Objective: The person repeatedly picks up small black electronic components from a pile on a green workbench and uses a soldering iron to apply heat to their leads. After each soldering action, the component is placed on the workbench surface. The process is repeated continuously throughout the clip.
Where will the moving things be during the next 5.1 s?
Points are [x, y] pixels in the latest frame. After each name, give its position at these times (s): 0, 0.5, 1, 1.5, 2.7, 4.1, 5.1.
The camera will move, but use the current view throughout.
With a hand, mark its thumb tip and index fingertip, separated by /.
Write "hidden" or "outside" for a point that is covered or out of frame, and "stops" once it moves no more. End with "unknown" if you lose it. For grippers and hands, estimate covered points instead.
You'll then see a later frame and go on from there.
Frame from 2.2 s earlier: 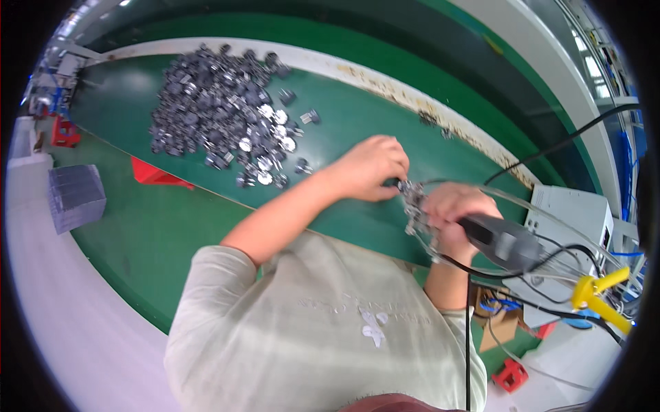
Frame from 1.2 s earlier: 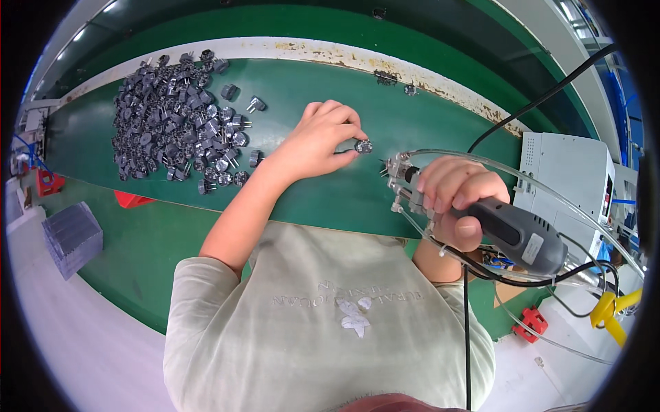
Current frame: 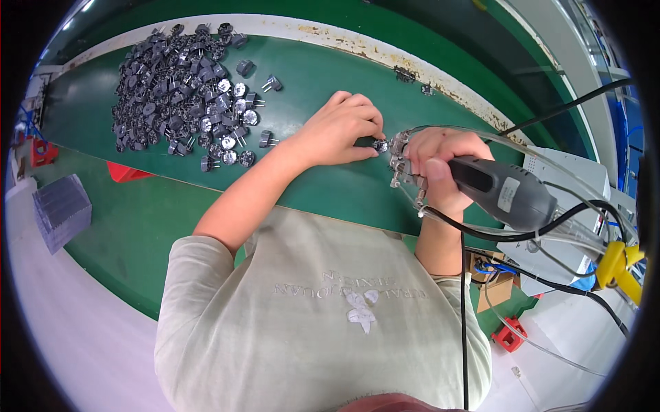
gray electric screwdriver: [490, 185] [504, 215] [499, 216] [497, 214] [478, 203] [512, 219] [500, 211]
right hand: [419, 163]/[438, 159] [467, 212]/[463, 188] [459, 211]/[457, 187] [457, 209]/[454, 186] [401, 189]/[423, 178] [460, 201]/[475, 189] [438, 188]/[455, 183]

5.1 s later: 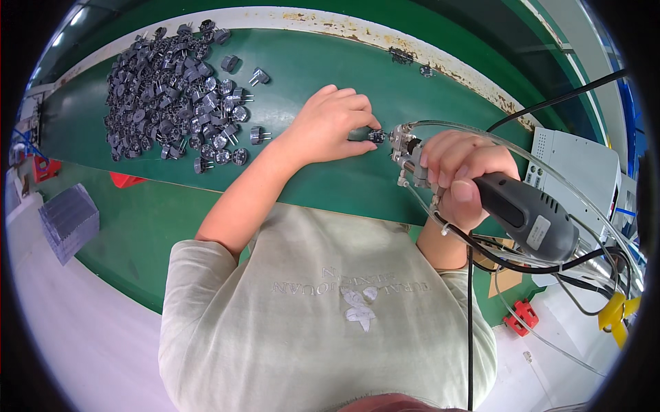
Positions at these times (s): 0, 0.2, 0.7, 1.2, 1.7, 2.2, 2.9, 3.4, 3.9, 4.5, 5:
gray electric screwdriver: [510, 206] [491, 200] [529, 230] [510, 214] [503, 215] [481, 190] [535, 226] [544, 236] [540, 222] [538, 226] [524, 217]
small black plug component: [375, 136] [376, 142] [372, 145] [366, 140] [363, 139] [366, 148] outside outside outside outside hidden
small black plug component: [399, 153] [399, 153] [399, 153] [399, 153] [399, 153] [399, 153] [399, 153] [391, 140] [382, 107] [371, 119] [377, 127]
left hand: [367, 146]/[371, 130] [369, 146]/[372, 130] [365, 143]/[374, 129] [365, 143]/[374, 130] [365, 142]/[375, 130] [366, 144]/[374, 132] [380, 103]/[407, 76] [386, 145]/[387, 132] [371, 112]/[386, 101] [374, 130]/[371, 109] [370, 141]/[376, 118]
right hand: [441, 180]/[461, 174] [408, 166]/[439, 164] [482, 220]/[483, 194] [464, 204]/[466, 182] [446, 206]/[457, 182] [386, 181]/[414, 168] [504, 235]/[505, 193] [511, 247]/[514, 207] [506, 230]/[500, 193] [490, 235]/[497, 194] [483, 214]/[483, 183]

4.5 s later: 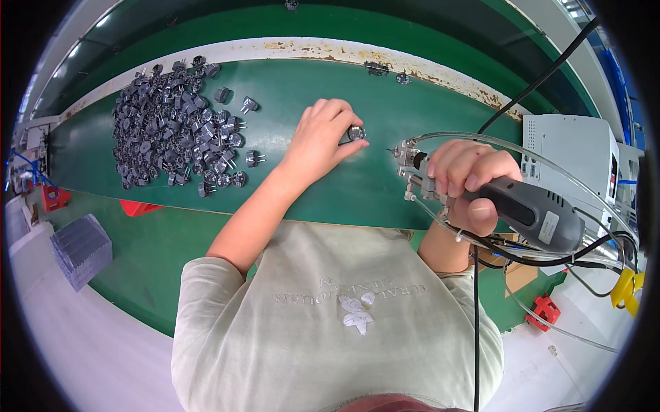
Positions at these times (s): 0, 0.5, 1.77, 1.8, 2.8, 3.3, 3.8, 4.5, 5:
gray electric screwdriver: [518, 206] [500, 199] [495, 212] [495, 213] [490, 219] [487, 213] [488, 187] [479, 185] [487, 160]
small black plug component: [356, 133] [360, 140] [355, 144] [355, 145] [361, 141] stops
left hand: [361, 143]/[356, 124] [358, 155]/[361, 132] [363, 153]/[366, 139] [363, 153]/[365, 141] [359, 154]/[355, 151] [362, 157]/[357, 152] [359, 154]/[361, 136] stops
right hand: [465, 221]/[473, 182] [456, 202]/[455, 174] [455, 232]/[460, 191] [455, 233]/[462, 194] [445, 246]/[452, 199] [435, 234]/[446, 190] [449, 199]/[448, 164] [415, 182]/[427, 162] [419, 153]/[434, 144]

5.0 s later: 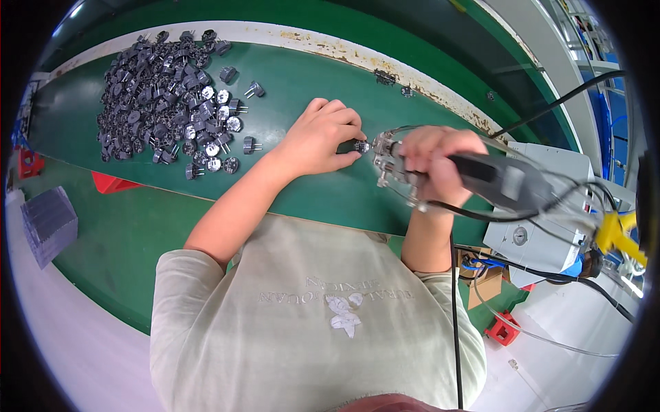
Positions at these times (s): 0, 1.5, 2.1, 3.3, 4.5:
gray electric screwdriver: [489, 177] [469, 190] [528, 216] [507, 188] [490, 145]
small black plug component: [361, 146] [370, 147] outside stops
small black plug component: [491, 96] [491, 96] [491, 96] [381, 126] [376, 133]
left hand: [353, 155]/[358, 140] [350, 155]/[357, 142] [437, 53]/[439, 34] [363, 149]/[370, 132] [363, 145]/[370, 131]
right hand: [431, 164]/[442, 157] [406, 195]/[427, 175] [477, 215]/[509, 188] [464, 187]/[484, 164] [438, 128]/[449, 125]

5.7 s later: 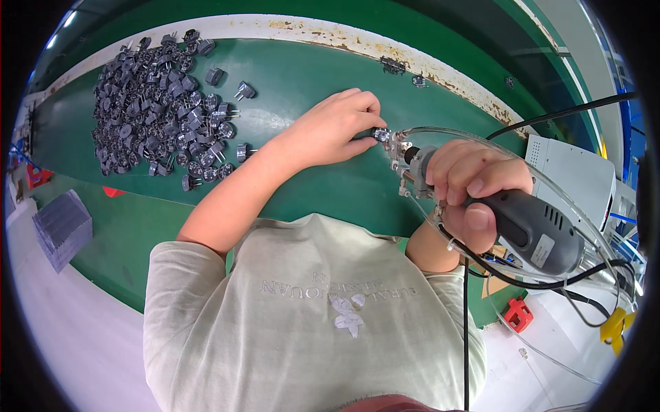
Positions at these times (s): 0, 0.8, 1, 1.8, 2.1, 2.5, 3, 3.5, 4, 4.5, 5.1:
gray electric screwdriver: [514, 219] [531, 232] [540, 242] [539, 234] [535, 231] [530, 218] [510, 204] [533, 230] [524, 222] [529, 234] [539, 244]
small black plug component: [382, 135] outside stops
small black plug component: [245, 91] hidden hidden [383, 140] [390, 138] [388, 137] [388, 138] [387, 139] [386, 138] [383, 139] hidden
small black plug component: [509, 81] [509, 81] [509, 81] [509, 81] [509, 81] [509, 81] [509, 81] [509, 81] [509, 81] [509, 81] [385, 8]
left hand: [366, 142]/[380, 126] [351, 30]/[352, 5] [268, 82]/[275, 58] [372, 145]/[383, 124] [377, 149]/[385, 127] [375, 146]/[385, 129] [374, 146]/[383, 129] [371, 144]/[384, 127] [372, 144]/[384, 128] [369, 136]/[376, 122] [375, 14]/[377, 2]
right hand: [468, 215]/[477, 184] [501, 251]/[510, 199] [502, 262]/[518, 204] [517, 251]/[519, 204] [511, 242]/[516, 199] [505, 221]/[508, 182] [458, 185]/[466, 160] [498, 233]/[501, 194] [479, 217]/[488, 186] [476, 242]/[492, 201] [505, 252]/[514, 208]

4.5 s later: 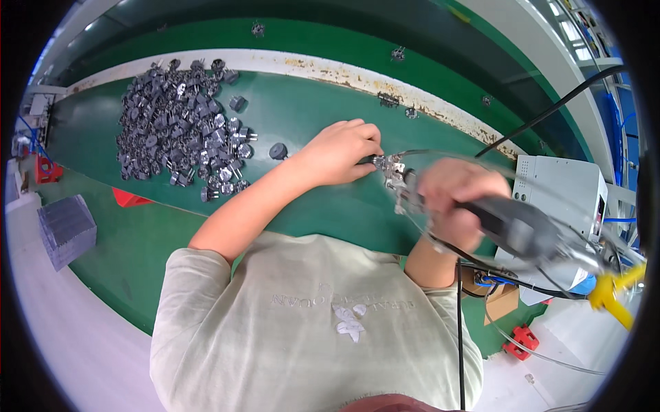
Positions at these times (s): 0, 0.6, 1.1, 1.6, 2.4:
gray electric screwdriver: [500, 221] [515, 235] [511, 222] [505, 218] [502, 225]
small black plug component: [398, 54] [382, 50] [389, 164] [385, 161] [382, 168]
left hand: [368, 163]/[375, 150] [376, 54]/[377, 43] [372, 177]/[378, 162] stops
right hand: [453, 232]/[464, 198] [483, 243]/[489, 207] [484, 232]/[488, 196] [474, 227]/[478, 195] [457, 226]/[466, 197]

